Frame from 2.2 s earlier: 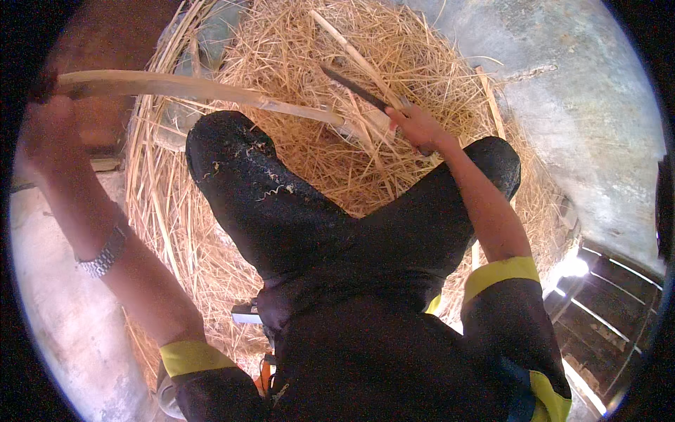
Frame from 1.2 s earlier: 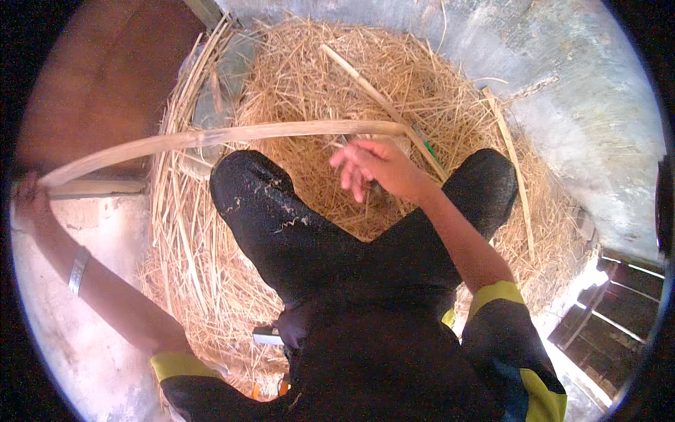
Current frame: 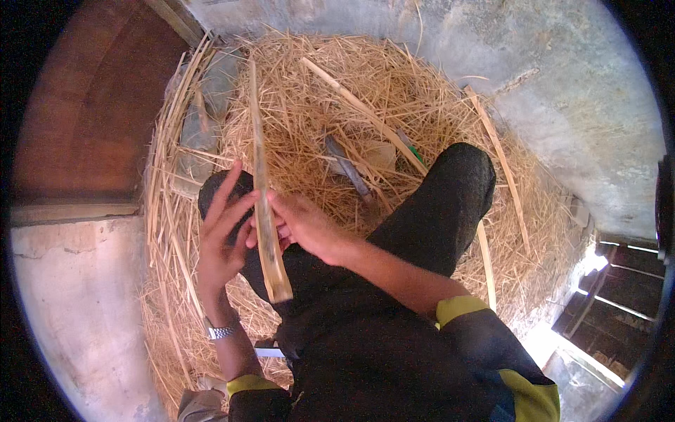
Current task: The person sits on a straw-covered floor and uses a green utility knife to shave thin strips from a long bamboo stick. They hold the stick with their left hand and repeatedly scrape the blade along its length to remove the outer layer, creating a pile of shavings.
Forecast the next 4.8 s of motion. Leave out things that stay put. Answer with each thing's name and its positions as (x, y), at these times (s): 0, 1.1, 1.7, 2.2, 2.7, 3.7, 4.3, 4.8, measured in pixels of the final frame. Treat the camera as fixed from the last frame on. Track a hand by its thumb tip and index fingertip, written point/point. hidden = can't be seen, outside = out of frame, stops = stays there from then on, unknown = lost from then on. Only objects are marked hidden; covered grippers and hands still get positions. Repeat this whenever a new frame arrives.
long bamboo stick: (260, 185) (177, 167) (138, 157) (146, 222) (179, 243) (222, 196) (196, 204) (200, 210)
green utility knife: (413, 151) (400, 147) (370, 103) (252, 219) (212, 271) (239, 242) (243, 259) (260, 205)
left hand: (250, 225)/(261, 191) (110, 321)/(59, 322) unknown
right hand: (273, 190)/(260, 222) (409, 161)/(413, 160) (382, 129)/(384, 117) (291, 231)/(277, 220) (251, 278)/(250, 255) (273, 238)/(276, 227) (261, 266)/(268, 243) (283, 218)/(295, 205)

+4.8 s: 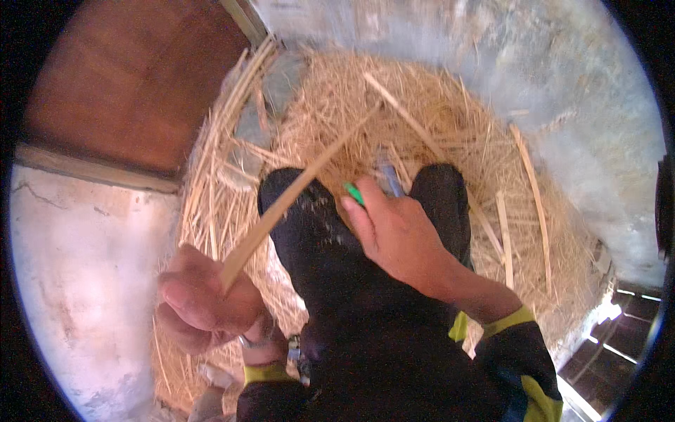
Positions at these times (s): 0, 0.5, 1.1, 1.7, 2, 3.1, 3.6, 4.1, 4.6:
long bamboo stick: (295, 188) (319, 189) (323, 181) (314, 181) (312, 170) (317, 157) (330, 166) (327, 158) (313, 172)
green utility knife: (353, 193) (306, 258) (303, 253) (350, 193) (312, 199) (361, 176) (329, 227) (372, 202) (312, 231)
left hand: (170, 295)/(205, 294) (233, 321)/(243, 282) (208, 286)/(235, 270) (208, 259)/(227, 258) (176, 248)/(216, 259) (258, 246)/(223, 242) (302, 274)/(239, 256) (248, 284)/(195, 273) (227, 290)/(191, 263)
right hand: (352, 215)/(364, 206) (323, 273)/(336, 266) (323, 271)/(336, 258) (352, 213)/(359, 201) (322, 221)/(335, 209) (355, 190)/(366, 181) (332, 245)/(347, 234) (361, 218)/(373, 205) (330, 233)/(345, 224)

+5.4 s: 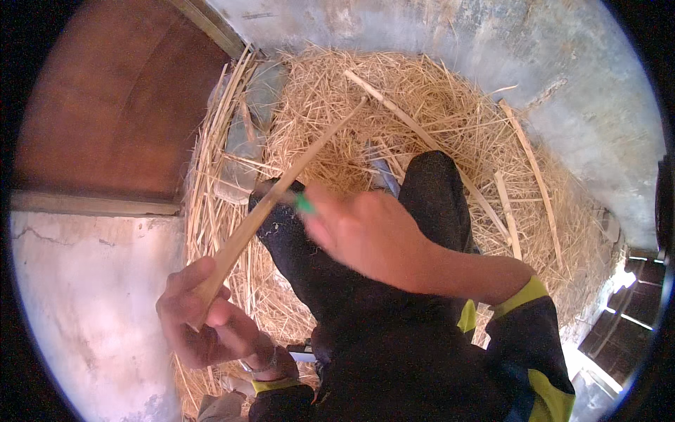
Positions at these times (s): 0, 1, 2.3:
long bamboo stick: (276, 192) (282, 183) (295, 176)
green utility knife: (302, 203) (333, 180) (361, 146)
right hand: (315, 220)/(329, 207) (338, 189)/(348, 181) (350, 160)/(359, 158)

